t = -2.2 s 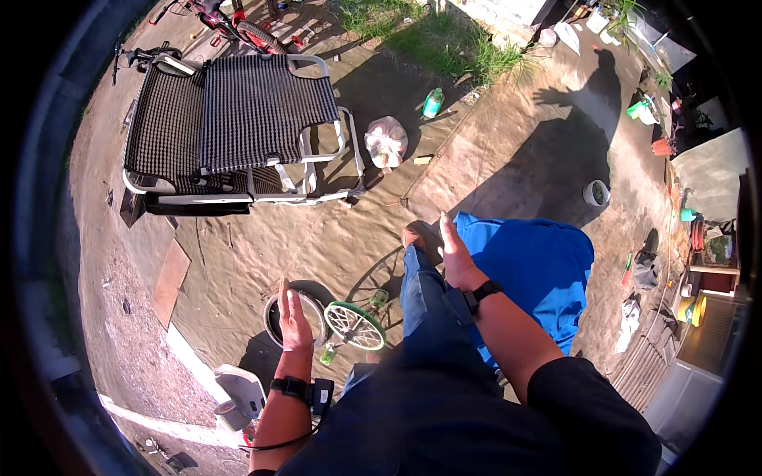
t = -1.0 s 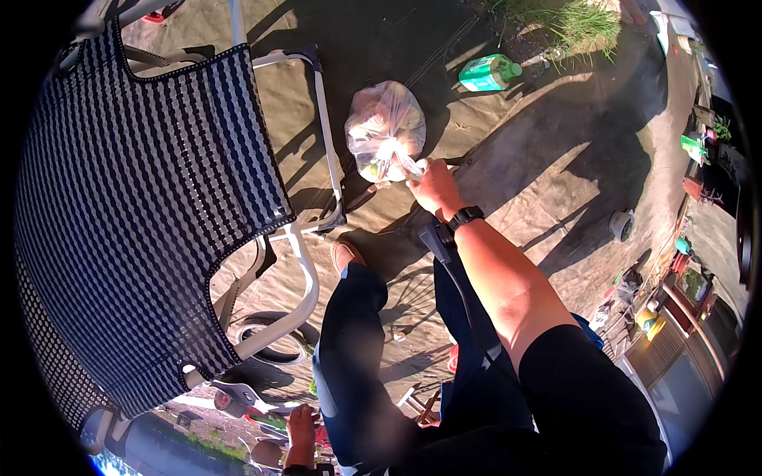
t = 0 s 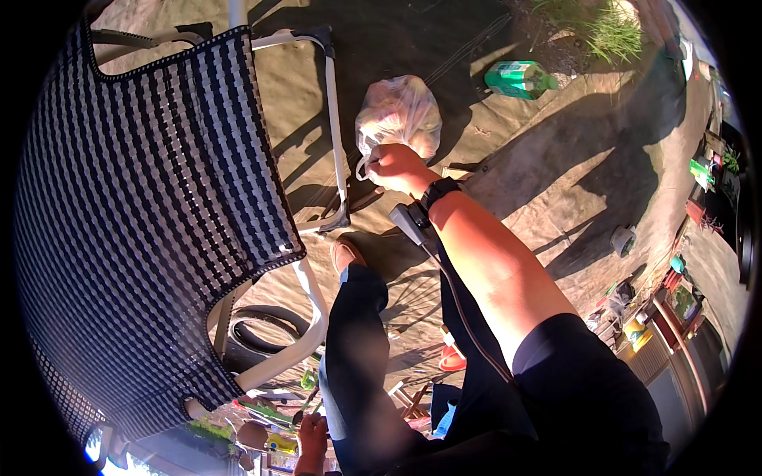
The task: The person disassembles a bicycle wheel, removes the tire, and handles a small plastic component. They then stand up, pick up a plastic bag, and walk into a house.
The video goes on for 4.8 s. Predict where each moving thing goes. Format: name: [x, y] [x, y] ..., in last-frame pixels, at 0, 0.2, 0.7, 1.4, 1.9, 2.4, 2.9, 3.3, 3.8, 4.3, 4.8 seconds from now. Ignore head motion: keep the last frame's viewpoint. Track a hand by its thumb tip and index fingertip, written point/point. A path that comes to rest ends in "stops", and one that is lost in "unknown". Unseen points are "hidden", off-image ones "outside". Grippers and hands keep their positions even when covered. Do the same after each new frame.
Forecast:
translucent plastic bag of fruit: [399, 120] [399, 122] [401, 124] [399, 121] [406, 120] [411, 131] [564, 232] [658, 316] [653, 358] [608, 391] [569, 405]
left hand: [325, 418]/[322, 414] [325, 418]/[322, 415] [324, 417]/[322, 414] [325, 416]/[325, 414] [325, 413]/[326, 412] [317, 421]/[315, 415] [283, 435]/[272, 419] [415, 446]/[395, 415] [698, 216]/[690, 189] [688, 283]/[686, 272] [653, 327]/[652, 321]
right hand: [372, 171]/[375, 168] [386, 180]/[385, 177] [384, 167]/[386, 174] [380, 155]/[380, 161] [374, 138]/[374, 158] [421, 179]/[421, 185] [544, 271]/[541, 284] [646, 353]/[634, 360] [638, 377]/[637, 380] [603, 402]/[604, 399] [565, 419]/[562, 418]

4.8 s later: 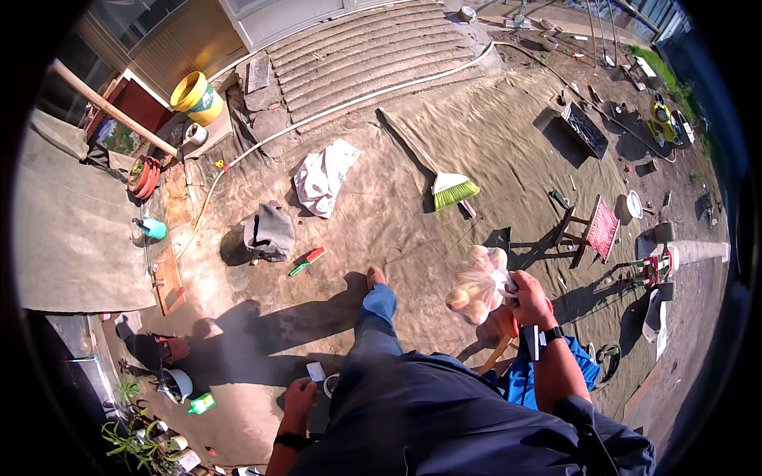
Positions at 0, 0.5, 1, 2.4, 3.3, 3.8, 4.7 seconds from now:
translucent plastic bag of fruit: [480, 283] [472, 155] [437, 39] outside outside outside outside
aluminum-framed glass door: [283, 14] [283, 14] [283, 14] [230, 5] [191, 34] [214, 2] hidden
left hand: [312, 388]/[309, 380] [297, 161]/[295, 163] [326, 25]/[317, 27] outside outside/[280, 6] outside outside
right hand: [509, 295]/[508, 284] [509, 145]/[508, 150] [461, 36]/[461, 37] outside outside outside outside

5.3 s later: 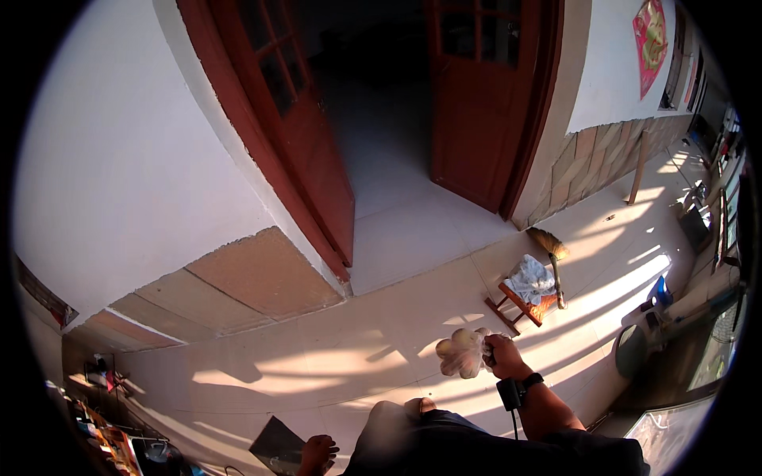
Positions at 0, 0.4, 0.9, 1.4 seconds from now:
translucent plastic bag of fruit: [463, 352] [461, 242] [437, 149] [407, 98]
left hand: [333, 446]/[335, 443] [343, 325]/[344, 327] [367, 190]/[366, 196] [374, 127]/[374, 130]
right hand: [491, 355]/[492, 348] [483, 247]/[486, 236] [446, 151]/[446, 148] [415, 93]/[413, 95]

